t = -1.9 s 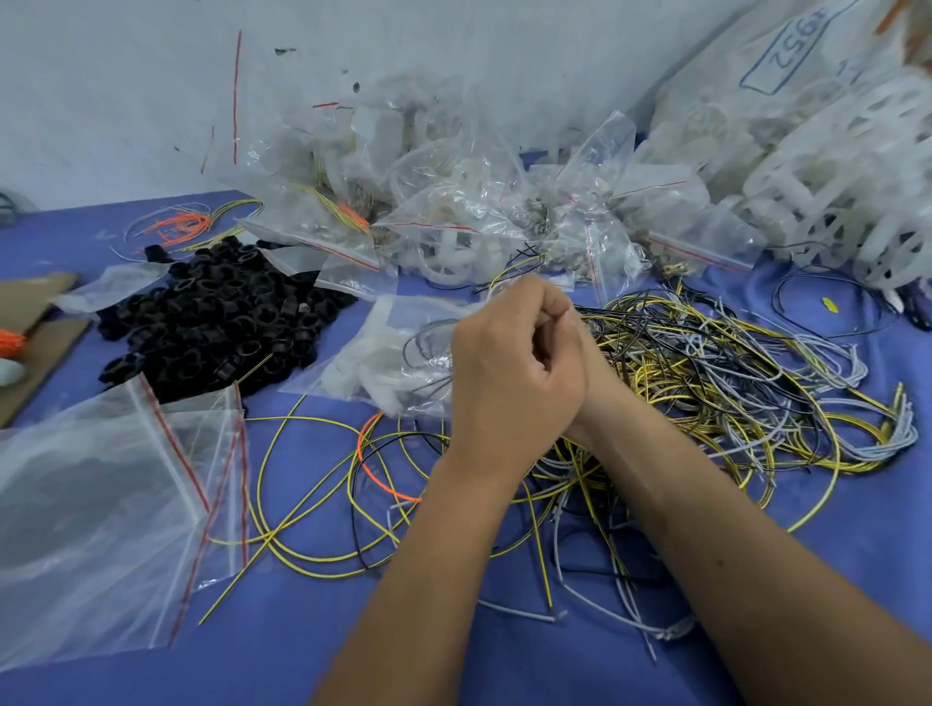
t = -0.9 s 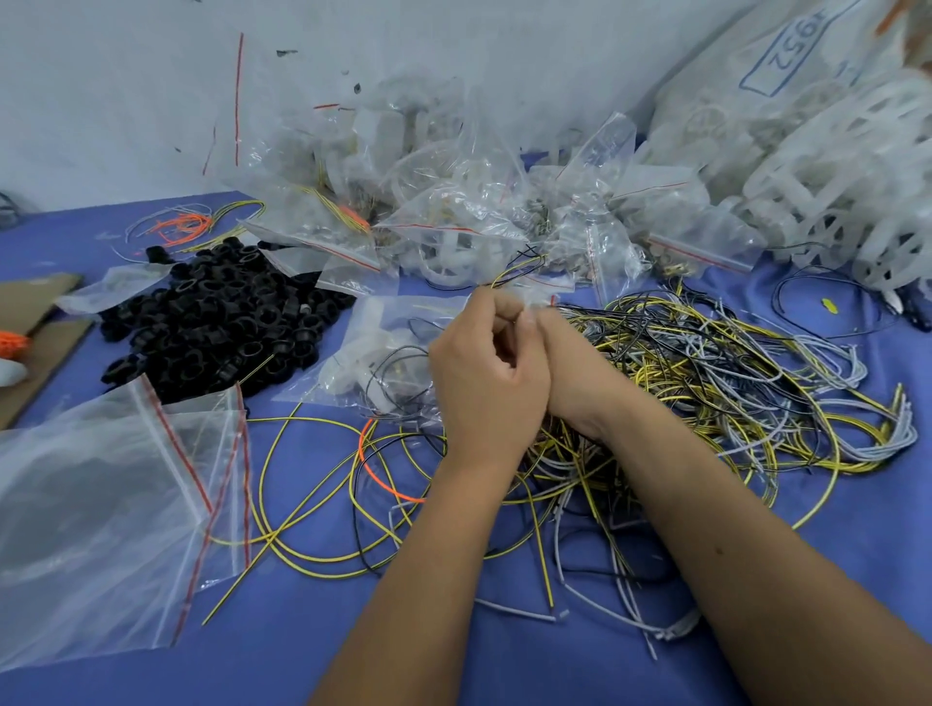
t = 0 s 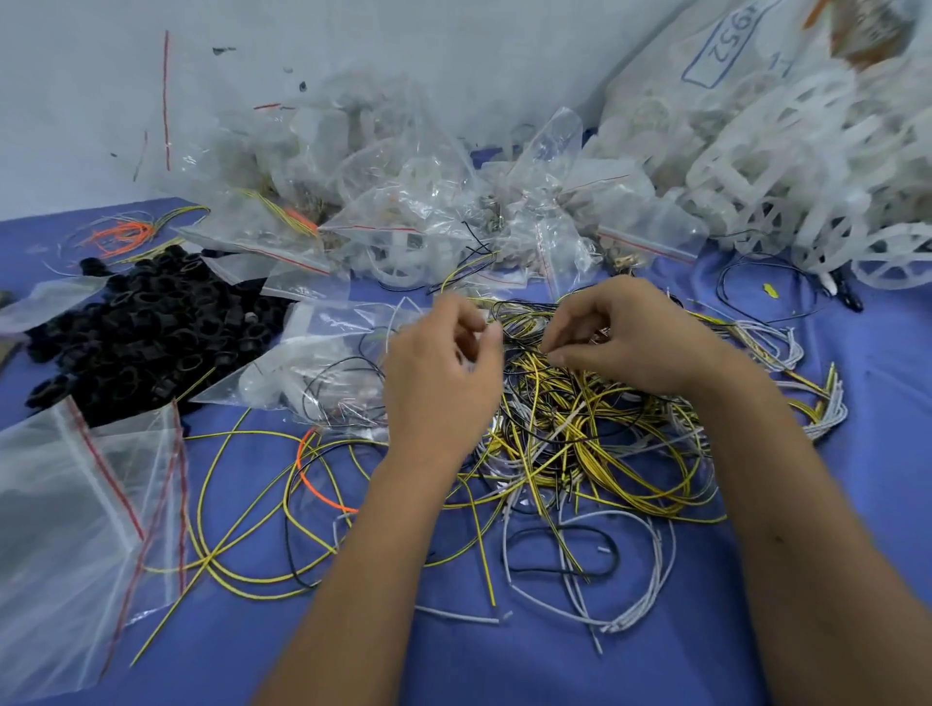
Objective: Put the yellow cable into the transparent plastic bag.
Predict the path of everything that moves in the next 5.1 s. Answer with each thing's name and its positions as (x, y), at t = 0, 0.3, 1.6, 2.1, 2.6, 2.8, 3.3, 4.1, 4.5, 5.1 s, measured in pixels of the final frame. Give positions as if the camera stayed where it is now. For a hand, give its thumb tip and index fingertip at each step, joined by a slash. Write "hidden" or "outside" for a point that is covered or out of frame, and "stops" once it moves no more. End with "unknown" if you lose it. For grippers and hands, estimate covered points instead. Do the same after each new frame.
loose looped yellow cable: (582, 437) (582, 437) (530, 411) (536, 402) (552, 379) (548, 378) (531, 377) (461, 410) (448, 432) (491, 508)
left hand: (499, 319)/(484, 332) (620, 426)/(569, 399) (497, 348)/(482, 356) (498, 332)/(486, 354) (529, 373)/(510, 359) (513, 385)/(511, 362) (490, 384)/(494, 369) (505, 348)/(514, 333) (461, 380)/(482, 338) (517, 363)/(525, 362)
right hand: (551, 357)/(547, 352) (556, 311)/(556, 322) (503, 438)/(517, 396) (516, 405)/(521, 399) (558, 320)/(538, 307) (550, 339)/(530, 339) (563, 334)/(562, 346) (566, 317)/(567, 314) (582, 296)/(596, 276) (566, 317)/(564, 320)

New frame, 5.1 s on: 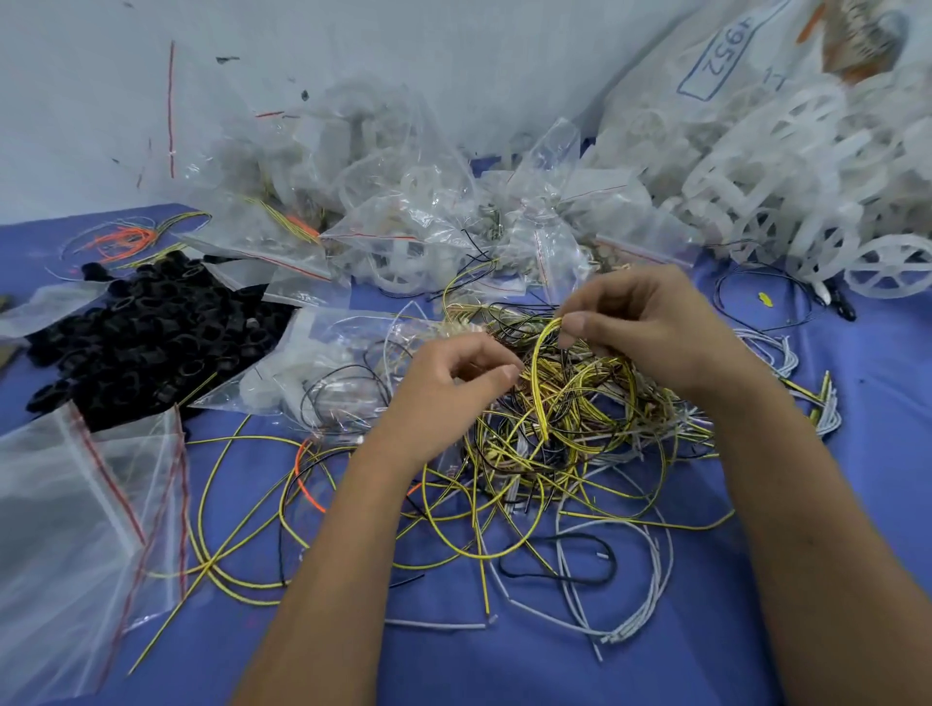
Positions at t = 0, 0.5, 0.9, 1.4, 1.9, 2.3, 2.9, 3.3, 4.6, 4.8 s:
coiled yellow cable: hidden hidden hidden hidden (604, 260) (541, 316) (518, 337) (412, 277) (534, 276) (645, 222)
small yellow cable coil: hidden hidden hidden hidden hidden (543, 333) (520, 356) (419, 292) (452, 298) (417, 274)
left hand: (516, 369)/(524, 369) (533, 370)/(530, 381) (530, 382)/(520, 392) (526, 384)/(519, 395) (522, 376)/(517, 387) (493, 336)/(495, 338) (501, 338)/(494, 334) (407, 301)/(409, 298) (429, 300)/(452, 305) (416, 292)/(435, 287)
right hand: (564, 324)/(562, 327) (560, 316)/(560, 320) (596, 371)/(569, 362) (591, 351)/(581, 343) (605, 217)/(609, 204) (544, 281)/(568, 280) (520, 312)/(534, 309) (608, 284)/(612, 261) (556, 250)/(538, 267) (643, 219)/(626, 232)

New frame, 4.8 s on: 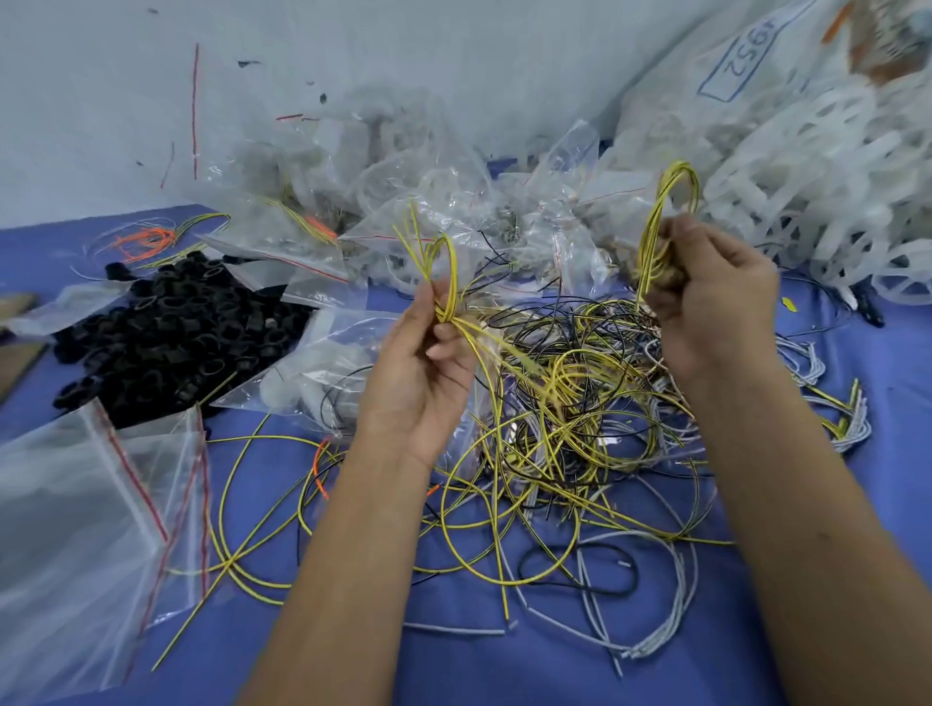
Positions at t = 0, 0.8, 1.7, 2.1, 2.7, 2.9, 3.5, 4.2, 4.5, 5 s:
coiled yellow cable: (670, 226) (554, 278) (559, 277) (561, 277) (521, 304) (491, 283) (495, 300) (478, 373) (502, 394) (492, 404)
small yellow cable coil: (441, 277) (571, 393) stops
left hand: (438, 295)/(458, 290) (482, 365)/(442, 369) (507, 408)/(536, 410) (490, 378)/(452, 381) (483, 375)/(450, 381) (469, 377)/(454, 377) (454, 347)/(453, 364) (425, 293)/(411, 342) (424, 294)/(415, 341) (486, 321)/(475, 353)
right hand: (668, 223)/(651, 235) (582, 257)/(575, 271) (594, 256)/(578, 269) (596, 258)/(582, 271) (542, 270)/(540, 291) (527, 256)/(517, 280) (527, 271)/(517, 297) (475, 346)/(470, 366) (496, 345)/(514, 369) (487, 329)/(488, 352)

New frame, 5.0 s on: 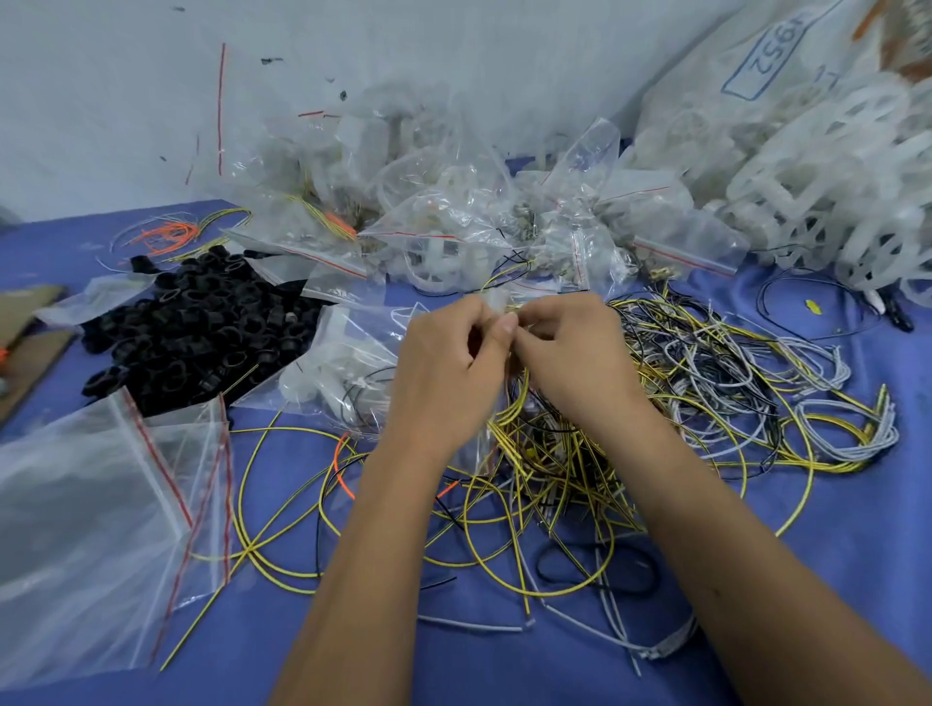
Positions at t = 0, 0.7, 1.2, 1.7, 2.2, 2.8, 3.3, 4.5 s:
clear zip bag with white wheels: (379, 367) (375, 371) (372, 368) (378, 365) (394, 367) (401, 369) (410, 369) (412, 364)
coiled yellow cable: (510, 400) (489, 396) (473, 431) (389, 393) (430, 383) (431, 385) (447, 389) (427, 379)
coiled white cable: (848, 429) (848, 429) (848, 429) (848, 429) (848, 429) (848, 429) (816, 412) (567, 251)
thin black cable coil: (371, 396) (363, 400) (376, 399) (388, 398) (400, 397) (403, 401) (413, 398) (403, 397)
left hand: (506, 317)/(495, 349) (488, 292)/(472, 341) (484, 290)/(472, 335) (498, 283)/(488, 327) (519, 322)/(514, 357) (541, 334)/(533, 355) (789, 386)/(782, 379) (537, 364)/(514, 343)
right hand: (507, 326)/(507, 349) (499, 319)/(502, 322) (477, 364)/(472, 362) (473, 393)/(464, 397) (527, 340)/(487, 337) (545, 308)/(536, 312) (795, 392)/(813, 408) (593, 255)/(581, 262)

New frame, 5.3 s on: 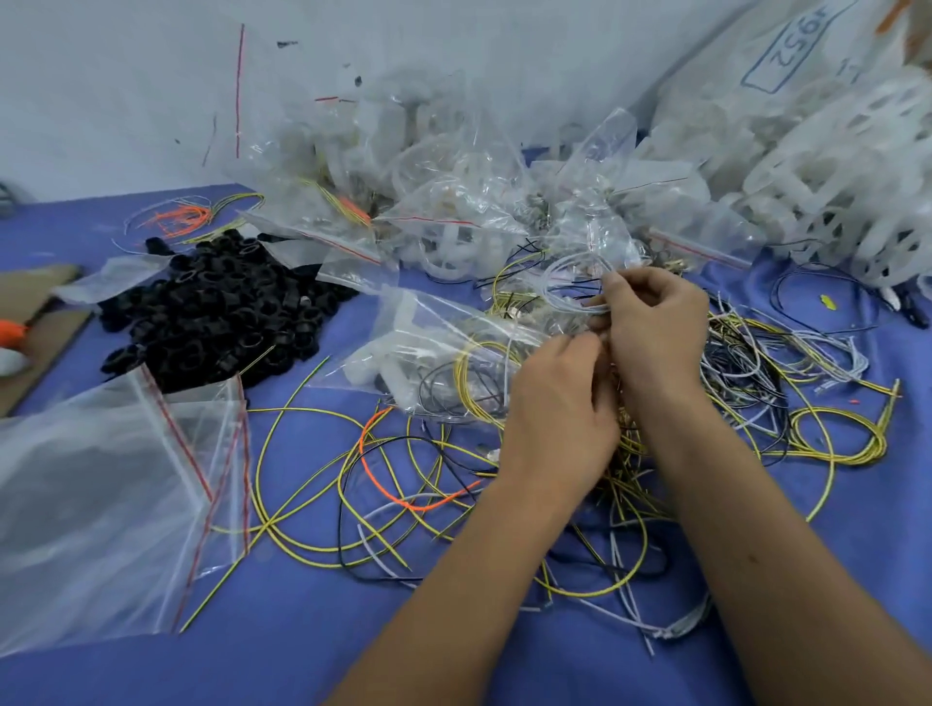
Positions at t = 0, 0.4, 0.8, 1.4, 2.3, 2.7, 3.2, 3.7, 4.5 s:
clear zip bag with white wheels: (451, 361) (437, 358) (412, 356) (406, 350) (397, 355) (427, 354) (400, 244) (523, 369) (510, 414)
coiled yellow cable: (488, 381) (484, 383) (425, 368) hidden hidden (458, 383) (422, 228) (492, 333) (476, 368)
coiled white cable: (580, 284) (585, 291) (567, 303) hidden hidden hidden hidden (494, 358) (476, 386)
thin black cable coil: (454, 390) (428, 387) (403, 385) hidden hidden hidden (421, 258) hidden hidden
left hand: (599, 373)/(598, 371) (443, 361)/(463, 336) (548, 351)/(507, 343) (508, 310)/(502, 329) (504, 281)/(506, 299) (387, 298)/(397, 330) (313, 244)/(332, 276) (508, 394)/(503, 328) (405, 300)/(440, 309)
right hand: (608, 277)/(601, 283) (621, 281)/(623, 279) (597, 287)/(594, 284) (534, 317)/(526, 322) (494, 353)/(467, 352) (479, 379)/(484, 389) (405, 70)/(403, 130) (514, 194)/(506, 193) (507, 329)/(501, 355)

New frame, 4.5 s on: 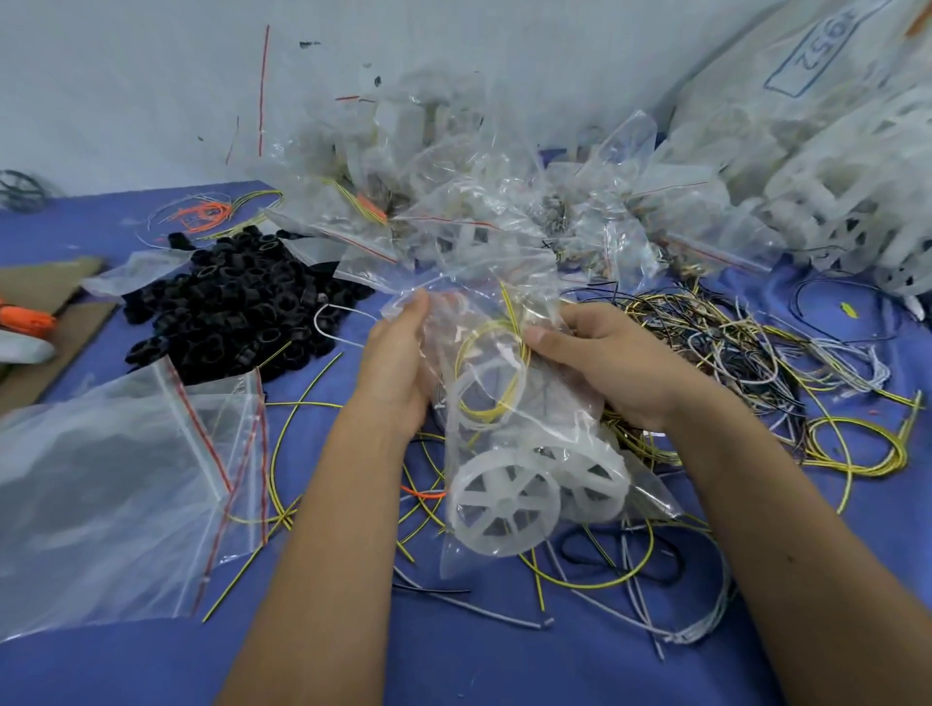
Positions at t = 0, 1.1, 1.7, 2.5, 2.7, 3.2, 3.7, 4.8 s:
clear zip bag with white wheels: (524, 415) (544, 449) (543, 454) stops
coiled yellow cable: (491, 368) (515, 392) (514, 411) (504, 403) stops
coiled white cable: (492, 386) (501, 424) (503, 436) (493, 426) stops
left hand: (422, 299)/(456, 308) (516, 334)/(502, 322) (526, 338)/(510, 354) (446, 320)/(426, 337) (490, 300)/(480, 291) (546, 310)/(535, 312) (545, 312)/(533, 316) (531, 322)/(523, 324)
right hand: (523, 330)/(517, 356) (558, 281)/(543, 293) (551, 288)/(549, 310) (569, 280)/(567, 316) (560, 290)/(544, 311) (558, 297)/(556, 309) (558, 294)/(558, 311) (546, 306)/(541, 314)

